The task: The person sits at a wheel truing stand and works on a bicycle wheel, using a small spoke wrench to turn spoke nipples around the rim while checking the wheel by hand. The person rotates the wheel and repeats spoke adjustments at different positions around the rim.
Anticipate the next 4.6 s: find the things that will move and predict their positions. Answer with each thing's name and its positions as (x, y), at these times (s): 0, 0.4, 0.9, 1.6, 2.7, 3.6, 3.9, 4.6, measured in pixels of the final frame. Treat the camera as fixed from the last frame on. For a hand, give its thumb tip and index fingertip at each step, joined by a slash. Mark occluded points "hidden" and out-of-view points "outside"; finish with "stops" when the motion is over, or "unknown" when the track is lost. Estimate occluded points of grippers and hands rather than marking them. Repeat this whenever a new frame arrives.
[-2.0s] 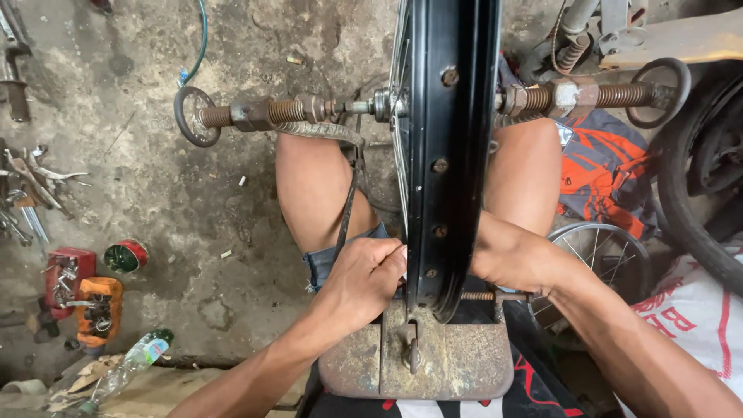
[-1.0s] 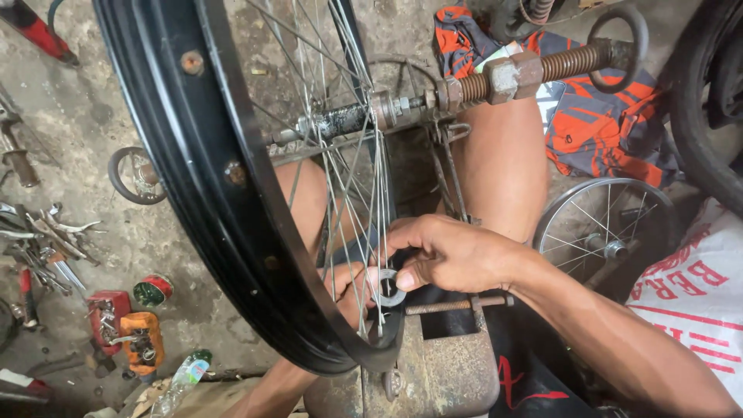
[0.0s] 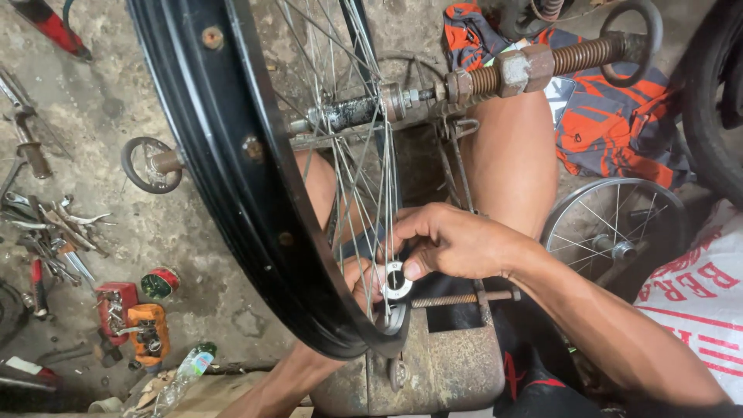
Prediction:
black-rimmed spoked bicycle wheel: (290, 163) (337, 161) (413, 143) (411, 142) (317, 160) (279, 150) stops
round silver spoke wrench: (395, 281) (403, 278) (395, 270) (396, 271) (446, 220) (431, 241) (420, 268) (413, 261)
left hand: (381, 272)/(378, 285) (384, 293)/(377, 296) (379, 278)/(376, 281) (389, 283)/(384, 282) (346, 344)/(350, 323) (369, 337)/(358, 312) (371, 343)/(357, 315) (358, 335)/(348, 317)
right hand: (411, 279)/(384, 264) (413, 276)/(393, 265) (403, 250)/(399, 244) (426, 261)/(410, 243) (458, 225)/(446, 209) (439, 241)/(432, 233) (423, 266)/(421, 252) (422, 261)/(422, 249)

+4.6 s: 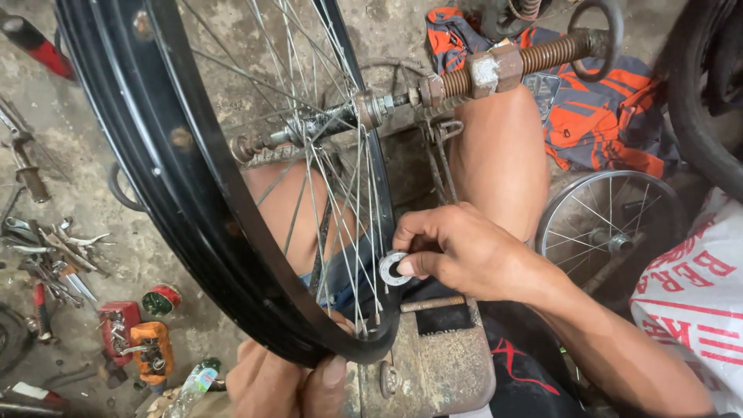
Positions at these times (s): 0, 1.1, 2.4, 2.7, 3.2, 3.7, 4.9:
black-rimmed spoked bicycle wheel: (255, 168) (285, 163) (392, 142) (392, 138) (407, 127) (405, 132) (340, 159)
left hand: (336, 346)/(328, 328) (356, 300)/(358, 280) (366, 275)/(365, 280) (361, 282)/(369, 280) (388, 267)/(389, 274) (389, 262)/(380, 268) (388, 301)/(377, 298)
right hand: (403, 268)/(404, 256) (391, 280)/(397, 261) (422, 261)/(391, 250) (419, 254)/(405, 239) (439, 268)/(401, 254) (407, 278)/(404, 266) (410, 274)/(407, 255)

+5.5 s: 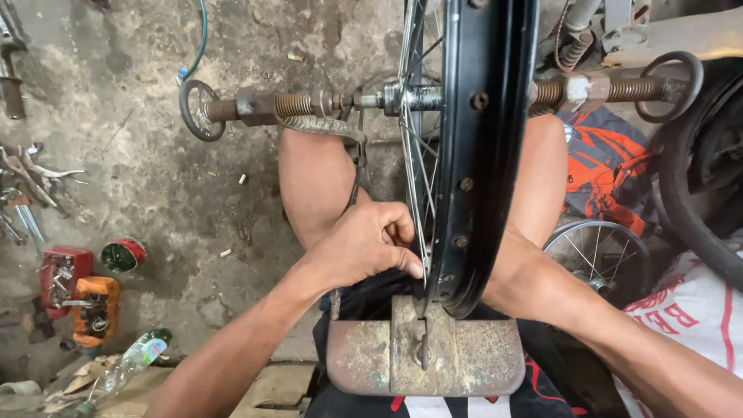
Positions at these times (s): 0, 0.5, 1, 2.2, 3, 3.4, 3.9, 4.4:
black-rimmed spoked bicycle wheel: (464, 145) (479, 153) (450, 146) (395, 147) (490, 145) (489, 147) (481, 140) (434, 152)
round silver spoke wrench: (426, 261) (431, 261) hidden hidden (441, 266) (441, 275) (438, 256) hidden
left hand: (419, 269)/(402, 247) (416, 261)/(403, 249) (410, 265)/(407, 255) (428, 272)/(413, 267) (430, 268)/(438, 258) (441, 277)/(430, 271) (431, 258)/(412, 257) (408, 258)/(411, 268)
right hand: (456, 275)/(452, 260) (429, 279)/(448, 276) (434, 268)/(438, 274) (429, 268)/(434, 249) (446, 271)/(456, 278) (448, 276)/(441, 266) (454, 277)/(437, 256) (432, 262)/(419, 253)

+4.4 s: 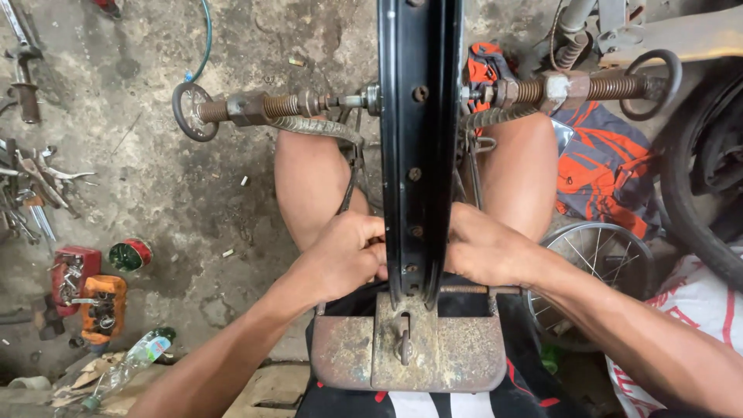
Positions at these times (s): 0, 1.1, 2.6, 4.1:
black-rimmed spoked bicycle wheel: (418, 145) (384, 148) (334, 134) (450, 140)
round silver spoke wrench: hidden hidden (403, 273) (416, 258)
left hand: (394, 251)/(397, 261) (410, 254)/(389, 252) (389, 274)/(389, 261) (416, 254)/(398, 254)
right hand: (416, 255)/(404, 246) (417, 270)/(426, 264) (424, 279)/(421, 264) (446, 238)/(429, 237)

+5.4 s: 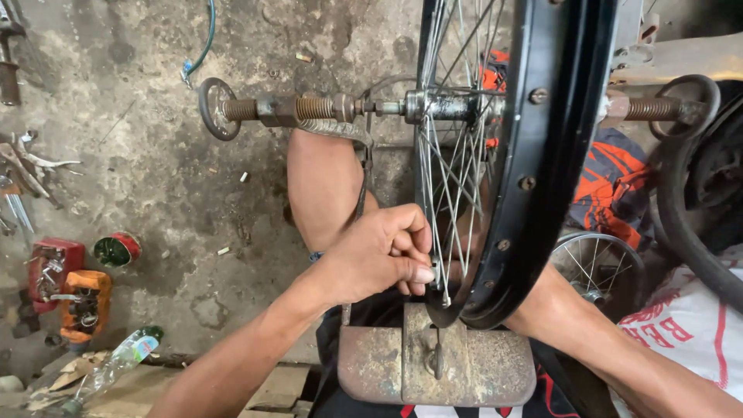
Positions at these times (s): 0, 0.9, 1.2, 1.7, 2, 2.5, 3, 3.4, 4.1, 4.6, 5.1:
black-rimmed spoked bicycle wheel: (505, 151) (526, 157) (514, 160) (499, 156) (498, 151) (506, 139) (508, 135) (514, 130) (518, 134) (528, 132) (535, 142)
round silver spoke wrench: (437, 273) (454, 275) (460, 273) (455, 277) (456, 278) (452, 271) (447, 265) (437, 266) stops
left hand: (431, 272)/(421, 255) (448, 281)/(460, 264) (456, 280)/(446, 265) (443, 278)/(419, 278) (446, 279)/(437, 274) (443, 264)/(427, 259) (448, 263)/(423, 270) (427, 261)/(409, 279) (429, 266)/(413, 279) (418, 285)/(416, 284) (420, 291)/(421, 282)
right hand: (453, 277)/(459, 268) (467, 291)/(463, 273) (467, 297)/(451, 276) (461, 297)/(451, 278) (461, 295)/(458, 272) (449, 279)/(462, 268) (454, 276)/(463, 269) (451, 269)/(461, 267) (457, 266)/(466, 261) (469, 251)/(476, 244) (450, 256)/(455, 247)

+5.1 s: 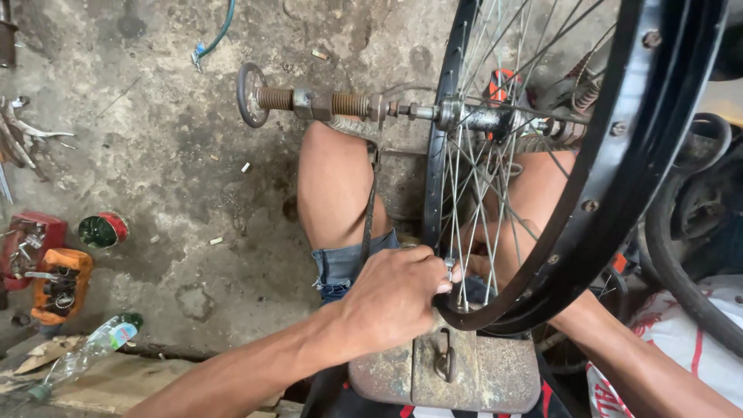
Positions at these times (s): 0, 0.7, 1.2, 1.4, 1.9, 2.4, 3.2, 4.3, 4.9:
black-rimmed spoked bicycle wheel: (551, 157) (475, 154) (428, 140) (419, 143) (422, 148) (463, 157) (434, 146) (403, 145) (429, 145)
round silver spoke wrench: (449, 271) hidden hidden hidden hidden hidden hidden (431, 278) hidden
left hand: (427, 295)/(429, 285) (428, 269)/(434, 268) (428, 274)/(428, 263) (428, 282)/(431, 264) (417, 276)/(422, 264) (431, 258)/(446, 254) (439, 262)/(440, 253) (427, 264)/(418, 265) (450, 249)/(443, 232)
right hand: (457, 262)/(461, 253) (472, 272)/(475, 261) (468, 277)/(467, 276) (455, 290)/(454, 283) (460, 286)/(449, 277) (469, 269)/(465, 280) (467, 246)/(472, 176) (447, 257)/(426, 172) (452, 255)/(421, 172)

